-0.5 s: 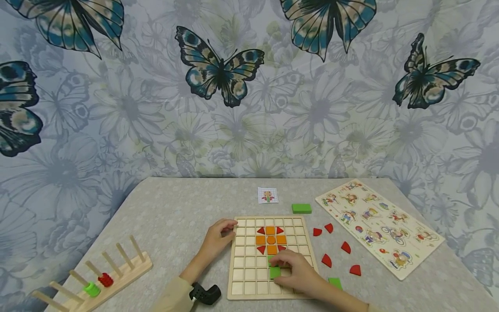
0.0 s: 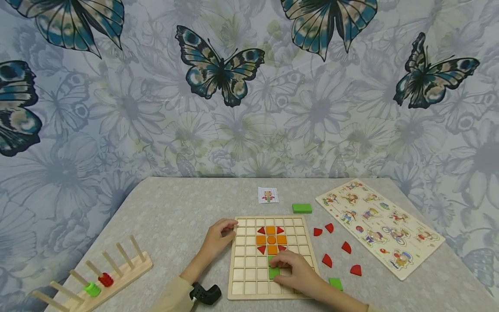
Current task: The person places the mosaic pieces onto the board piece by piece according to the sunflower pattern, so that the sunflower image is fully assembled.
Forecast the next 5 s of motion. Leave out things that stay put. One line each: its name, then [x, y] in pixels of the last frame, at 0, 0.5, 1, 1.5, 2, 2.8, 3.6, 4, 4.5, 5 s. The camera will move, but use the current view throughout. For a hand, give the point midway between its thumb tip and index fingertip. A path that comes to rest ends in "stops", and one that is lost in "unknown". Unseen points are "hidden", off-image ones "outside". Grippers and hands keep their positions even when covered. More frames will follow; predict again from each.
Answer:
green square tile: [335, 283] [335, 283] [335, 283] [334, 282] [326, 274] [277, 283] stops
right hand: [263, 272] [280, 268] [316, 272] [323, 279] [314, 270] [266, 285] [265, 286] [288, 245] [305, 231] [309, 232]

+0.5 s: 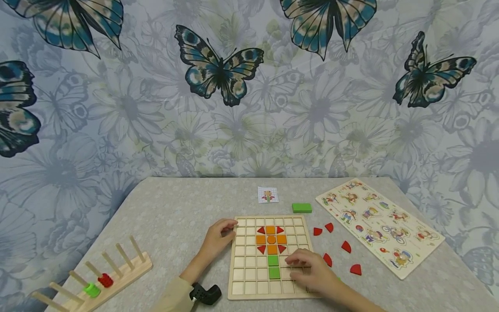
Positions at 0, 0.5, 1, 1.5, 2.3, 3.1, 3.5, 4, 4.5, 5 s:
green square tile: [335, 284] [335, 284] [334, 282] [326, 273] [277, 283] stops
right hand: [280, 268] [316, 272] [323, 278] [314, 270] [266, 285] [265, 286] [288, 245] [305, 230] stops

